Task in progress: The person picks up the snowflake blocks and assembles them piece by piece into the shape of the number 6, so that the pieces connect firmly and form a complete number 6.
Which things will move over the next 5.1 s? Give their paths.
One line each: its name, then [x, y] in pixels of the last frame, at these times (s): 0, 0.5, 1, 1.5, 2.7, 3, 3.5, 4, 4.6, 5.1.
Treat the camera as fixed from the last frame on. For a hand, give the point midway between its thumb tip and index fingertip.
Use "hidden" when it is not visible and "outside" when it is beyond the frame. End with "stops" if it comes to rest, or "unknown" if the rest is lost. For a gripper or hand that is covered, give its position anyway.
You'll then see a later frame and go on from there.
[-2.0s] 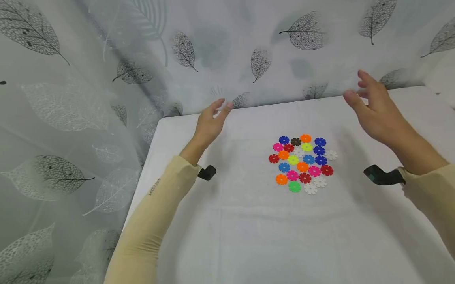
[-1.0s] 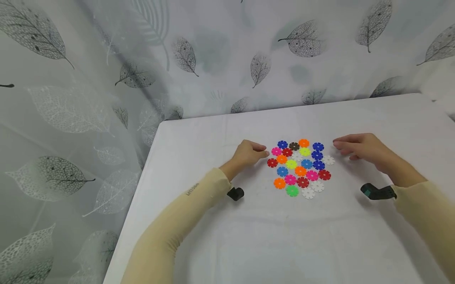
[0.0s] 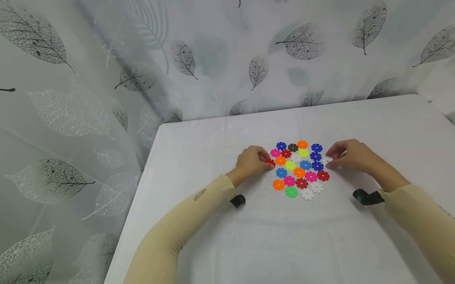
red snowflake block: [270, 162] [267, 160] [273, 163] [272, 161] [271, 161] [269, 165] [263, 169] [259, 165] stops
white snowflake block: [327, 160] [312, 157] [288, 156] [281, 154] [277, 155] [275, 158] [268, 161] [261, 157] stops
left hand: [273, 163] [268, 157] [275, 160] [274, 158] [273, 157] [274, 160] [273, 162] [265, 156] stops
right hand: [329, 161] [313, 158] [292, 155] [286, 153] [281, 156] [281, 160] [281, 151] [305, 130] [306, 154] [305, 165]

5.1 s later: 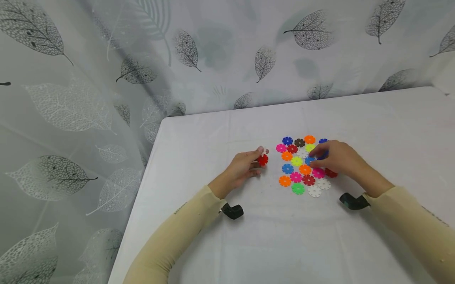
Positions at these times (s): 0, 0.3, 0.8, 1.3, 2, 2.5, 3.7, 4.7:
red snowflake block: [263, 159] [264, 162] [269, 165] [273, 166] [274, 167] [274, 165] [271, 160] [273, 166]
white snowflake block: [264, 152] [267, 154] [272, 157] [277, 159] stops
light blue snowflake block: [310, 160] [309, 162] [302, 161] [289, 149] [282, 148] stops
left hand: [267, 152] [270, 154] [275, 156] [278, 156] [280, 158] stops
right hand: [313, 162] [312, 163] [305, 160] [292, 148] [286, 146] [283, 146] [287, 146] [283, 148]

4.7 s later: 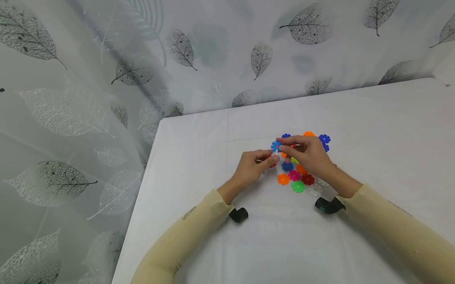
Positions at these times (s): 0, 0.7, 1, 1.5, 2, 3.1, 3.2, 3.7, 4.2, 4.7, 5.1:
dark blue snowflake block: hidden hidden [323, 148] [323, 148] [322, 148] [311, 145] [305, 144] [294, 143] [289, 144] stops
left hand: [281, 156] [276, 147] [276, 149] [271, 146] [271, 147] [273, 148] [274, 148] [277, 149] [279, 149] stops
right hand: [282, 145] [300, 128] [329, 111] [336, 119] [327, 145] [315, 144] [311, 144] [297, 141] [293, 142] stops

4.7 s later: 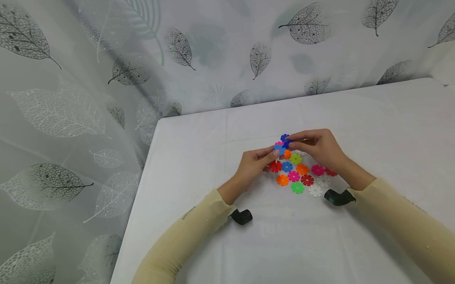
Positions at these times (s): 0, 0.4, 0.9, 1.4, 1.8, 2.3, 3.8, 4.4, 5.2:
red snowflake block: [275, 166] [277, 167] [281, 173] [270, 175] [265, 170] [265, 168] [269, 167] [270, 169] [275, 175]
white snowflake block: hidden hidden [280, 164] [272, 166] [265, 160] [264, 159] [266, 159] [266, 161] [272, 167]
light blue snowflake block: [279, 150] [280, 149] [284, 157] [275, 160] [267, 156] [265, 153] [266, 154] [266, 155] [272, 161]
dark blue snowflake block: [287, 144] [286, 145] [287, 149] [279, 152] [271, 146] [268, 144] [266, 146] [268, 148] [274, 152]
pink snowflake block: [318, 170] [318, 170] [318, 170] [318, 170] [318, 170] [318, 170] [317, 169] [316, 169] [297, 153]
left hand: [281, 149] [282, 148] [284, 152] [283, 149] [274, 145] [271, 144] [268, 145] [270, 148] [276, 151]
right hand: [292, 142] [292, 144] [291, 147] [293, 142] [310, 128] [323, 129] [318, 169] [317, 168] [299, 151]

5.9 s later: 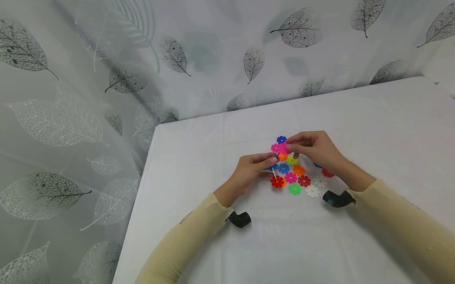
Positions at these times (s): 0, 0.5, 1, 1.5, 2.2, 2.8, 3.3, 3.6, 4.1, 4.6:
white snowflake block: [274, 174] [275, 174] [277, 174] [275, 172] [272, 171] [276, 175] [273, 171] [271, 170] [266, 170] [263, 172]
light blue snowflake block: [274, 167] [274, 168] [276, 167] [276, 166] [273, 165] [274, 168] [269, 165] [266, 164] [262, 164] [258, 165]
pink snowflake block: [284, 148] [282, 148] [281, 150] [280, 148] [278, 148] [276, 150] [270, 147] [266, 147] [262, 148] [259, 148]
left hand: [278, 157] [279, 157] [278, 157] [278, 158] [278, 156] [281, 153] [273, 148] [269, 148] [264, 148] [261, 149]
right hand: [288, 145] [287, 145] [287, 146] [286, 146] [285, 148] [283, 149] [303, 128] [319, 125] [332, 128] [330, 139]

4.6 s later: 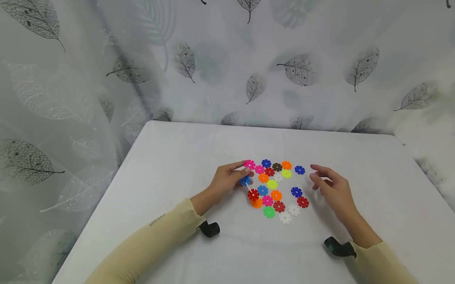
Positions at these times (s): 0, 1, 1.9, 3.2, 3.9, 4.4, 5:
red snowflake block: [253, 195] [253, 194] [258, 197] [263, 202] [261, 206] stops
white snowflake block: [249, 188] [248, 187] [253, 191] [258, 195] stops
light blue snowflake block: [245, 181] [244, 180] [249, 183] [255, 187] stops
dark blue snowflake block: hidden [246, 173] [250, 177] [257, 179] stops
pink snowflake block: [250, 165] [248, 165] [251, 167] [258, 169] stops
white snowflake block: [294, 209] [294, 209] [296, 213] [269, 167] stops
left hand: [251, 165] [249, 165] [253, 169] [259, 171] [261, 173] stops
right hand: [313, 169] [296, 208] [299, 212] [274, 166] [274, 167] stops

